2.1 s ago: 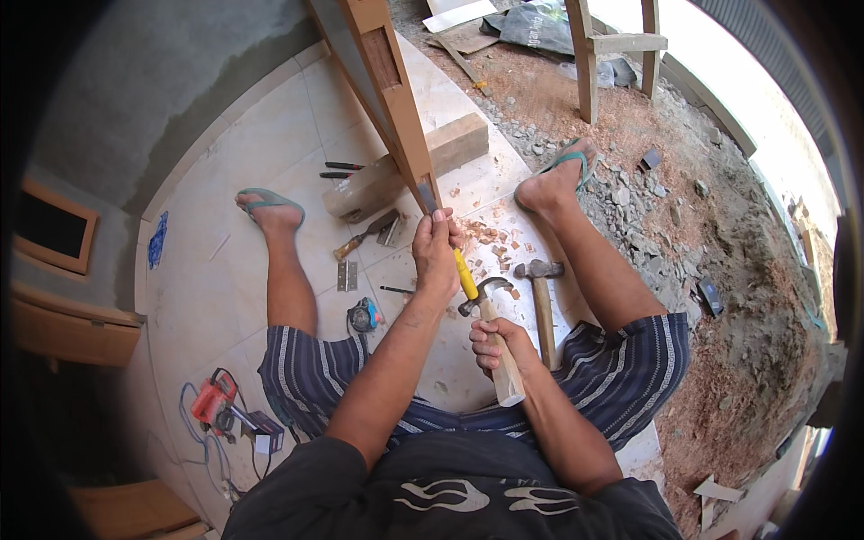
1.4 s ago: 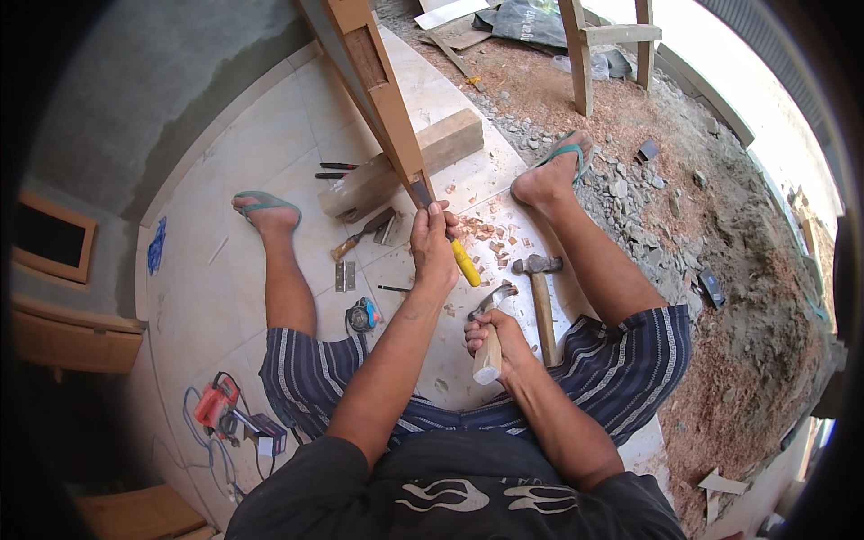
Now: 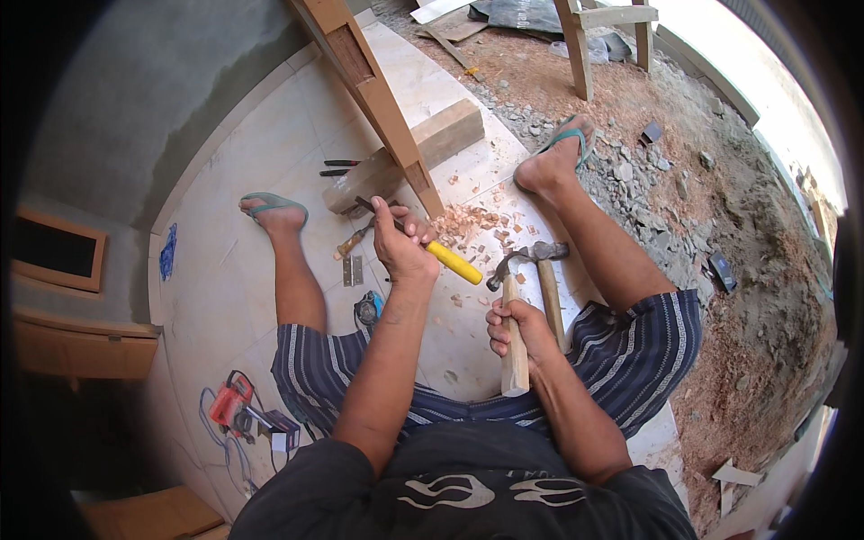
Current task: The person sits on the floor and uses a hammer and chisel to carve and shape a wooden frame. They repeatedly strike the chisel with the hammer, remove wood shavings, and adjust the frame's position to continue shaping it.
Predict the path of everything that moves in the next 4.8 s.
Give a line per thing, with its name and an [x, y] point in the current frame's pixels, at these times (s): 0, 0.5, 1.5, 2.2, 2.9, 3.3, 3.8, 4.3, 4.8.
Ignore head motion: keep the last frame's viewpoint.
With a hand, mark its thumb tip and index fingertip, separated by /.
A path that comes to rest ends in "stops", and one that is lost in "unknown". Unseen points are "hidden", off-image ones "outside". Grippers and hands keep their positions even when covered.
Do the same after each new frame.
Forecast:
yellow-handled narrow chisel: [429, 246] [458, 327] [461, 331] stops
claw hammer with wooden handle: [513, 321] [519, 313] [508, 306] [490, 295] [484, 294] [471, 290] [507, 306] [507, 312] [495, 312]
wide chisel with wooden handle: [358, 238] [358, 238] [358, 238] [358, 238] hidden hidden [453, 260] [447, 279] [417, 238]
left hand: [374, 202]/[402, 214] [453, 290]/[460, 287] [479, 305]/[467, 293] [404, 266]/[396, 253] [373, 226]/[372, 213] [393, 250]/[404, 248] [430, 236]/[429, 227] [395, 239]/[391, 239] [483, 339]/[492, 323]
right hand: [500, 309]/[498, 305] [503, 303]/[510, 296] [501, 306]/[511, 286] [486, 306]/[497, 288] [485, 293]/[499, 278] [448, 295]/[455, 279] [481, 305]/[485, 291] [483, 312]/[486, 299] [482, 331]/[478, 311]

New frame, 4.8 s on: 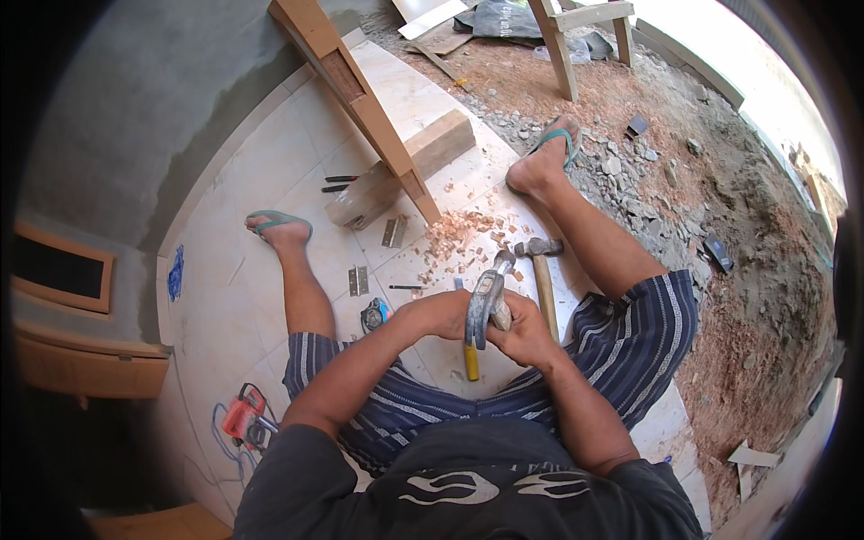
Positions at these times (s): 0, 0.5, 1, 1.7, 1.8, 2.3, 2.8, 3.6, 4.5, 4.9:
claw hammer with wooden handle: [494, 308] [502, 296] [555, 280] [548, 283] [546, 283] [533, 284] [512, 250] [468, 220] [476, 221] [490, 226]
wide chisel with wooden handle: [416, 240] [382, 197] [346, 153] [408, 164] [417, 161] [422, 171] [437, 166] [430, 175] [431, 181] [427, 170]
left hand: [485, 336]/[494, 320] [487, 314]/[488, 301] [380, 132]/[371, 178] [440, 174]/[433, 177] [442, 181]/[438, 177] [436, 194]/[433, 186] [428, 188]/[441, 179] [426, 189]/[429, 189] [434, 192]/[437, 186] [434, 191]/[440, 182]
right hand: [483, 326]/[478, 308] [496, 307]/[493, 277] [528, 277]/[531, 257] [520, 276]/[528, 271] [520, 276]/[526, 270] [507, 285]/[515, 268] [491, 253]/[501, 238] [442, 229]/[474, 230] [457, 220]/[481, 224] [463, 226]/[486, 232]

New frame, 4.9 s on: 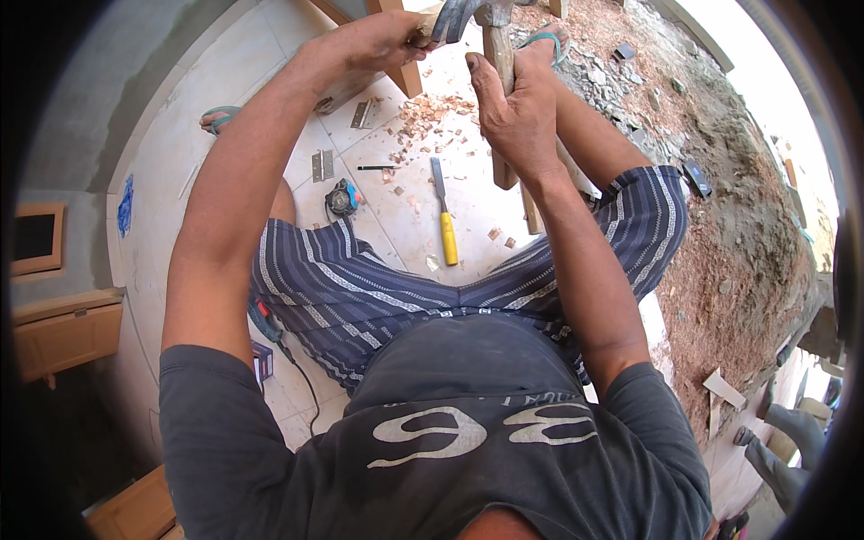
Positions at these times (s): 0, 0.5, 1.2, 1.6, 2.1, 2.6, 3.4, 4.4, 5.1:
claw hammer with wooden handle: [498, 70] [492, 75] [480, 70] [484, 62] [466, 72] [472, 56] [532, 131] [467, 62] [530, 86]
wide chisel with wooden handle: [423, 28] [422, 36] [434, 36] [443, 34] [423, 43] [427, 24] [368, 30] [403, 41] [385, 14]
left hand: [426, 52]/[432, 46] [432, 54]/[440, 41] [427, 58]/[433, 45] [428, 53]/[433, 43] [424, 54]/[431, 43] [423, 51]/[425, 40] [384, 39]/[385, 31] [409, 46]/[410, 39] [391, 26]/[395, 19]
right hand: [471, 64]/[491, 79] [463, 75]/[484, 83] [452, 69]/[479, 76] [448, 66]/[474, 71] [443, 73]/[474, 76] [445, 60]/[469, 70] [518, 119]/[515, 135] [449, 71]/[477, 70] [512, 77]/[518, 96]

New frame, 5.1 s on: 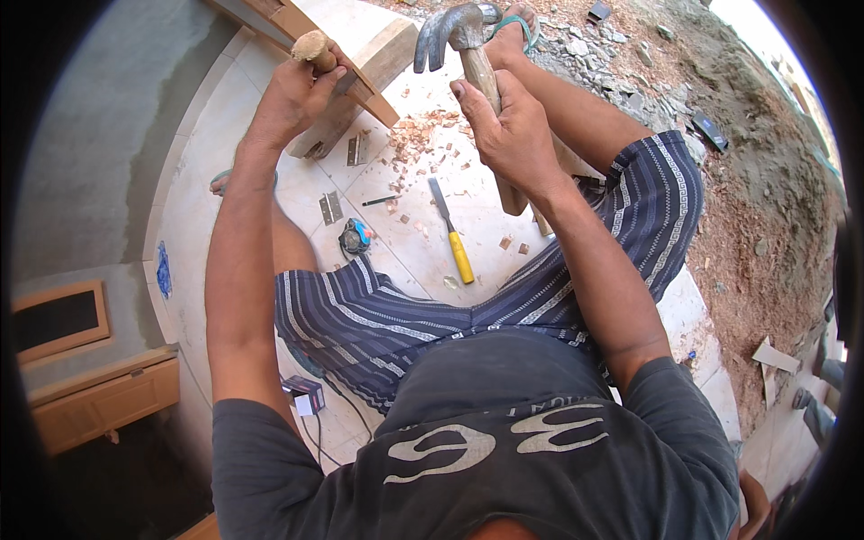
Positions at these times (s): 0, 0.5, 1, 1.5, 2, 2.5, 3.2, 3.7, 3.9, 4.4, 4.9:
claw hammer with wooden handle: [482, 92] [462, 83] [437, 59] [464, 66] [456, 89] [423, 66] [463, 73] [491, 108] [474, 97] [403, 78] [403, 77]
wide chisel with wooden handle: [325, 62] [343, 65] [333, 68] [323, 71] [350, 72] [337, 72] [317, 73] [324, 68] [333, 65] [349, 84] [348, 94]
left hand: [336, 71]/[336, 63] [352, 74]/[357, 64] [356, 74]/[360, 63] [341, 76]/[339, 66] [362, 80]/[362, 67] [358, 76]/[363, 63] [339, 80]/[336, 70] [345, 75]/[341, 64] [349, 74]/[346, 63] [351, 78]/[351, 67] [344, 90]/[338, 84]
right hand: [456, 91]/[475, 106] [431, 93]/[455, 95] [393, 82]/[428, 71] [432, 81]/[459, 85] [432, 107]/[458, 110] [392, 87]/[424, 78] [432, 90]/[457, 95] [469, 111]/[483, 121] [454, 108]/[473, 115] [391, 97]/[424, 81] [397, 102]/[431, 99]

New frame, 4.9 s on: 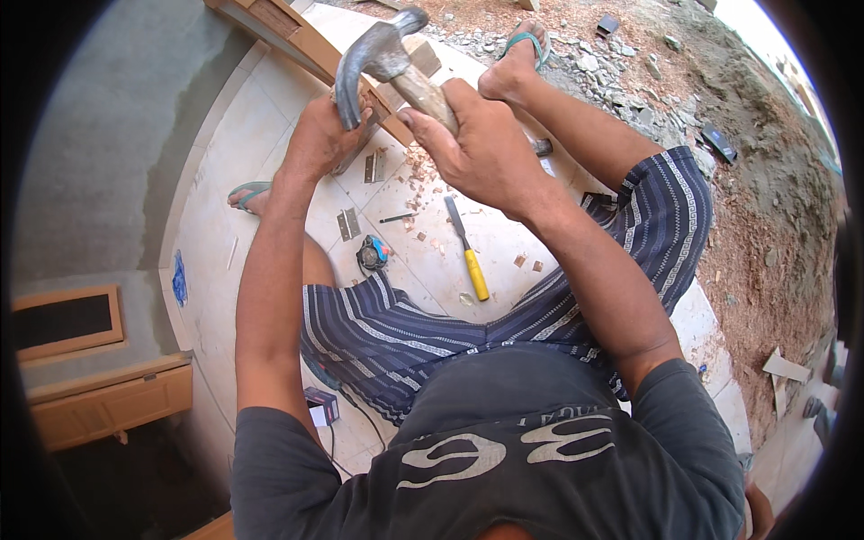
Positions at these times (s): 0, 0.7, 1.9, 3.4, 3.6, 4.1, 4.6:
claw hammer with wooden handle: [424, 100] [512, 199] [506, 200] [501, 180] [502, 177] [505, 185] [505, 185]
wide chisel with wooden handle: [369, 112] [376, 242] [379, 230] [354, 221] [388, 217] [461, 230] [481, 224]
left hand: [364, 108]/[359, 102] [370, 231]/[363, 228] [371, 220]/[364, 217] [347, 221]/[348, 218] [387, 221]/[379, 217] [474, 232]/[461, 226] [491, 240]/[484, 230]
right hand: [419, 125]/[451, 121] [505, 195]/[518, 198] [502, 205]/[518, 183] [502, 183]/[512, 166] [494, 192]/[506, 179] [466, 174]/[454, 196] [482, 167]/[473, 199]

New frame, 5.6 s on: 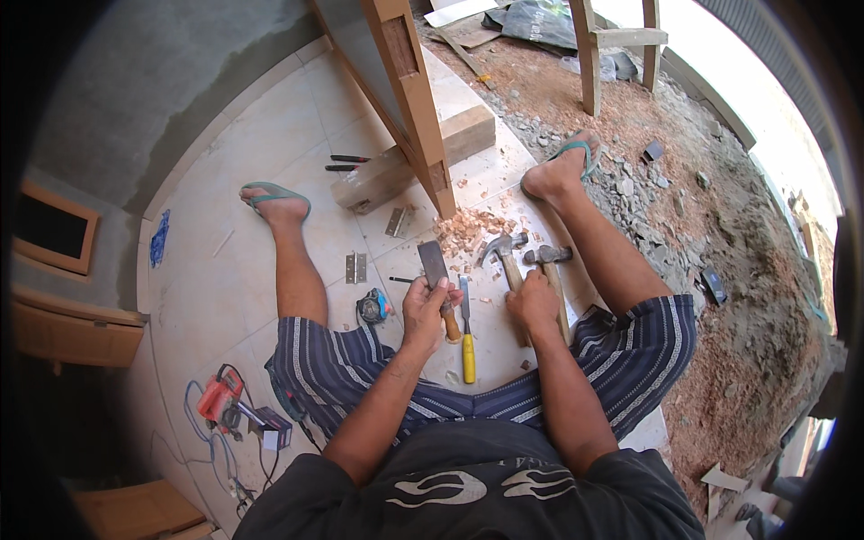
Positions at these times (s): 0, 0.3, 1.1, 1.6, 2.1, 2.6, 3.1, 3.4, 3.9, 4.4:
claw hammer with wooden handle: [516, 283] [516, 282] [514, 281] [510, 301] [492, 337] [483, 333] [480, 316] stops
wide chisel with wooden handle: [440, 290] [452, 246] [455, 227] [453, 225] [454, 225] [449, 225] stops
left hand: [444, 279]/[444, 280] [451, 230]/[448, 231] [452, 202]/[449, 206] [451, 200]/[448, 202] stops
right hand: [514, 295]/[531, 280] [512, 293]/[525, 280] [507, 284]/[520, 274] [495, 291]/[498, 294] [487, 314]/[487, 318] [480, 306]/[479, 310] [476, 300]/[473, 302] stops

